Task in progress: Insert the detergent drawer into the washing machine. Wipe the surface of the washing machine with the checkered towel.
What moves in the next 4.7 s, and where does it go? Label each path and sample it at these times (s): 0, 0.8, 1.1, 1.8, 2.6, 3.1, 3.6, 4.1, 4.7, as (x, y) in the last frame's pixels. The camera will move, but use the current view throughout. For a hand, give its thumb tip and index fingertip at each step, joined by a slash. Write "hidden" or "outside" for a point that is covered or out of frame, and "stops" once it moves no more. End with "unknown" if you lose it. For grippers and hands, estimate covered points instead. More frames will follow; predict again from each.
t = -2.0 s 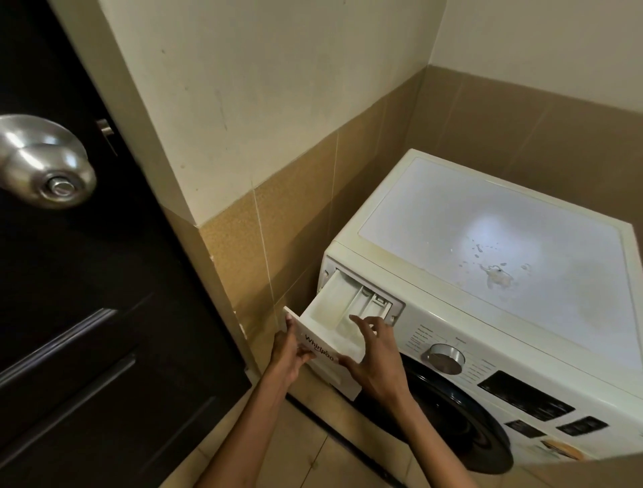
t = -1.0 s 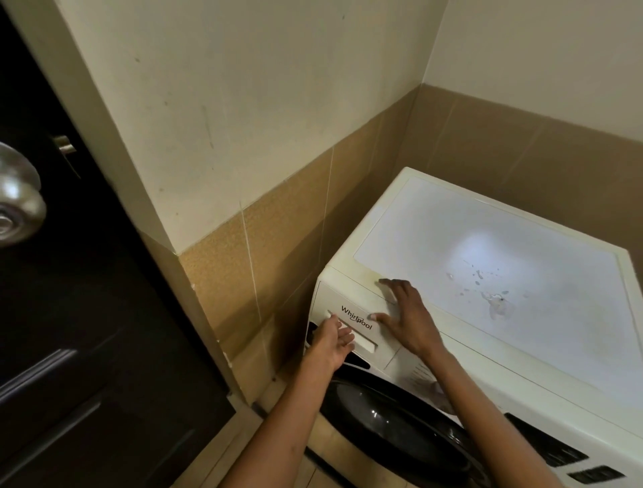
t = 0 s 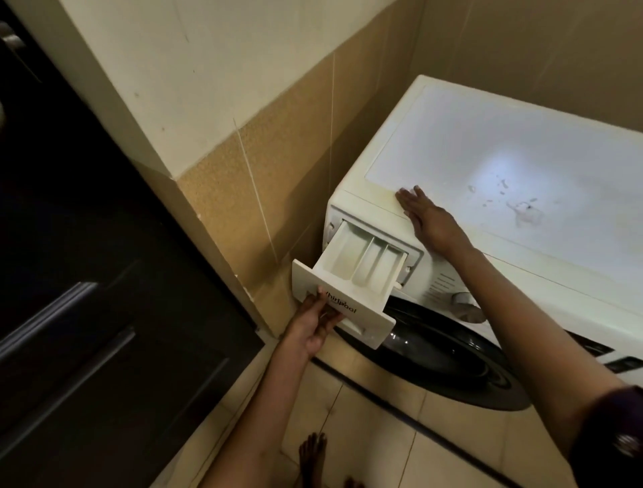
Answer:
white detergent drawer: (350, 290) (375, 248) (374, 246) (349, 289) (374, 246) (382, 241) hidden hidden hidden
left hand: (327, 292)/(334, 293) (360, 233)/(365, 239) (358, 226)/(364, 239) (326, 289)/(330, 290) (359, 227)/(364, 238) (410, 171)/(405, 175) outside outside unknown
right hand: (410, 209)/(399, 192) (412, 209)/(409, 199) (408, 206)/(407, 200) (416, 207)/(410, 197) (418, 204)/(412, 199) (447, 164)/(439, 159) outside unknown

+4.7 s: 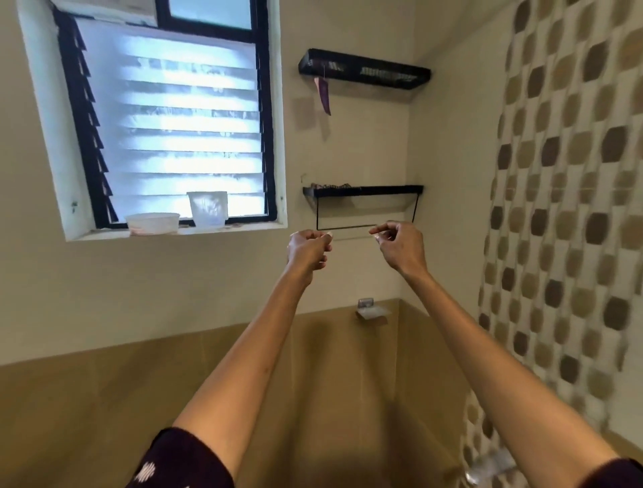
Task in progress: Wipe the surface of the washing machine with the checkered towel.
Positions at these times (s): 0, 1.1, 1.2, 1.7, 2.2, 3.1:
checkered towel: (332, 186) (340, 184) (337, 177) (314, 222) (259, 372) hidden
left hand: (330, 232)/(329, 237) (325, 174)/(327, 175) (323, 162)/(326, 162) (295, 191)/(299, 197) (238, 328)/(240, 335) unknown
right hand: (378, 234)/(371, 231) (354, 177)/(349, 178) (351, 173)/(347, 171) (328, 195)/(322, 191) (266, 326)/(255, 323) unknown

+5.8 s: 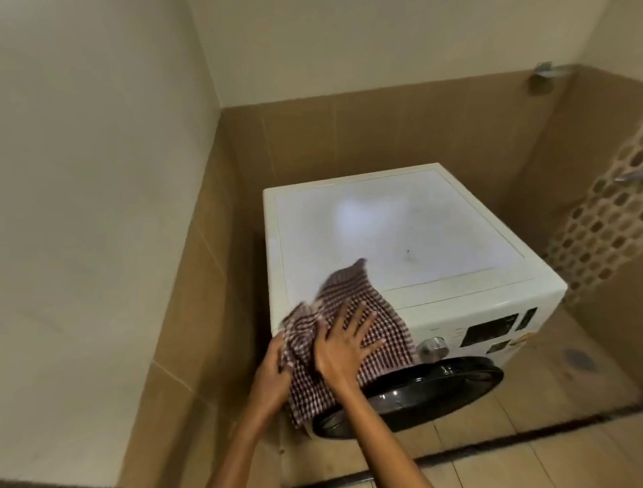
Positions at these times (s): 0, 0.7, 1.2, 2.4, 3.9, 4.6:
checkered towel: (347, 337) (339, 332) (366, 329) (305, 378) (323, 337) (372, 319)
left hand: (298, 357)/(292, 327) (275, 303)/(273, 301) (279, 300)/(271, 307) (280, 299)/(271, 301) (277, 302)/(271, 304) (343, 336)/(335, 322)
right hand: (326, 309)/(355, 292) (302, 332)/(308, 306) (335, 324)/(343, 306) (303, 377)/(319, 366) (294, 350)/(310, 317) (341, 332)/(352, 306)

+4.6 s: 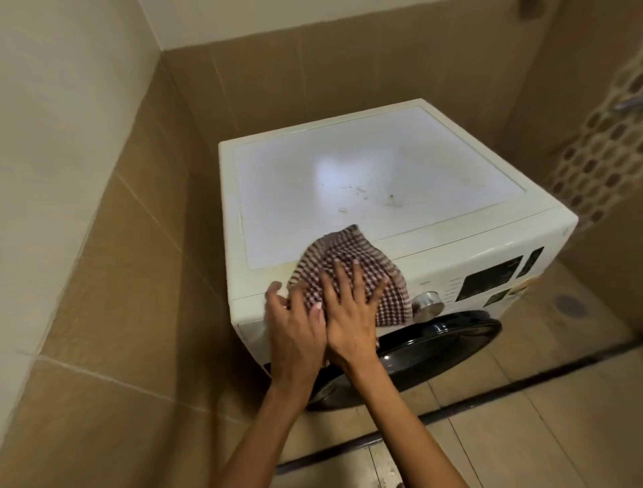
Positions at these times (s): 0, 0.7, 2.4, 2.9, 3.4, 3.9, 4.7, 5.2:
checkered towel: (352, 277) (344, 280) (406, 294) (396, 246) (476, 230) (493, 220) (503, 219) (421, 268)
left hand: (315, 300)/(306, 284) (357, 272)/(357, 253) (371, 254)/(384, 258) (384, 233)/(392, 231) (429, 239)/(426, 222) (487, 201)/(487, 199) (468, 200)/(463, 194) (364, 234)/(356, 229)
right hand: (314, 296)/(327, 264) (345, 294)/(344, 267) (388, 300)/(384, 287) (359, 265)/(400, 235) (478, 241)/(458, 229) (495, 223)/(468, 233) (473, 239)/(479, 208) (396, 270)/(400, 258)

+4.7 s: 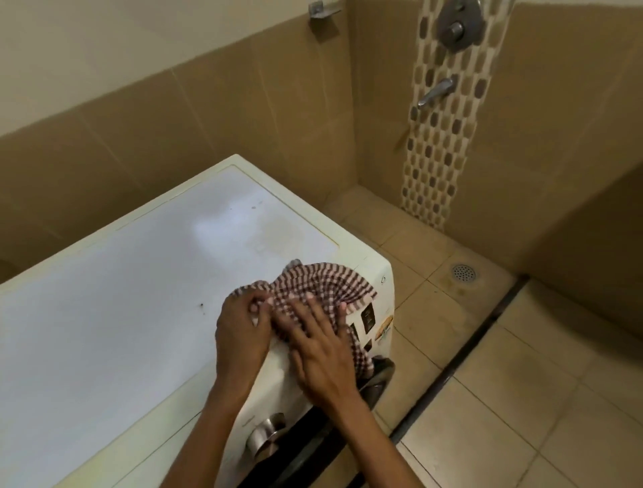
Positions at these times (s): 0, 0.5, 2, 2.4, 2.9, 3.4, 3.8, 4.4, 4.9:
checkered towel: (311, 302) (226, 418) outside (93, 462) (85, 447) (74, 409) (237, 282) (187, 295) (160, 307)
left hand: (265, 298)/(263, 289) (143, 405)/(140, 393) outside outside (38, 457)/(5, 430) (15, 427)/outside (215, 293)/(203, 290) (161, 297)/(144, 296) (138, 310)/(114, 315)
right hand: (288, 338)/(284, 298) (189, 444)/(190, 425) (102, 426)/(78, 407) (77, 421)/(52, 383) (41, 459)/(38, 420) (15, 423)/(1, 398) (212, 283)/(203, 262) (160, 288)/(157, 272) (136, 300)/(121, 287)

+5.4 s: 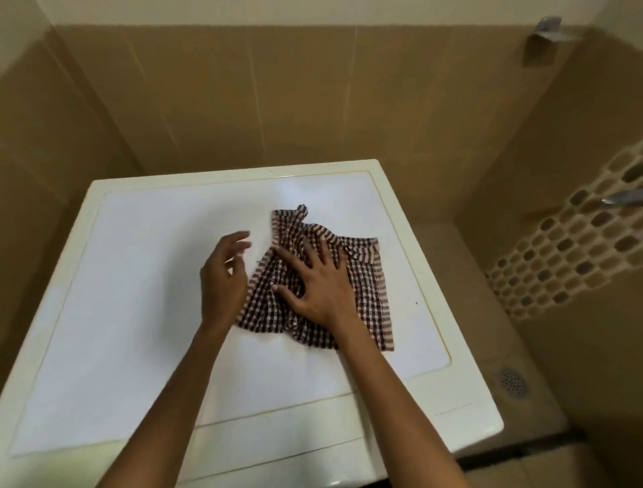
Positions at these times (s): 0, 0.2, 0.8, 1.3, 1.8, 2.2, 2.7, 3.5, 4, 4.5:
checkered towel: (321, 284) (309, 298) (432, 284) (352, 292) (348, 283) (300, 266) (249, 298) (340, 297) (430, 332) (267, 314)
left hand: (238, 256)/(248, 233) (233, 297)/(237, 272) (260, 300)/(246, 276) (260, 302)/(248, 282) (254, 290)/(246, 267) (230, 272)/(228, 251) (184, 271)/(181, 251) (208, 270)/(191, 249) (212, 271)/(195, 254) (181, 269)/(182, 252)
right hand: (273, 283)/(278, 242) (272, 300)/(257, 282) (429, 278)/(420, 261) (333, 279)/(323, 259) (323, 256)/(315, 246) (272, 258)/(273, 237) (200, 313)/(188, 275) (299, 289)/(297, 265) (410, 288)/(427, 264) (216, 303)/(230, 281)

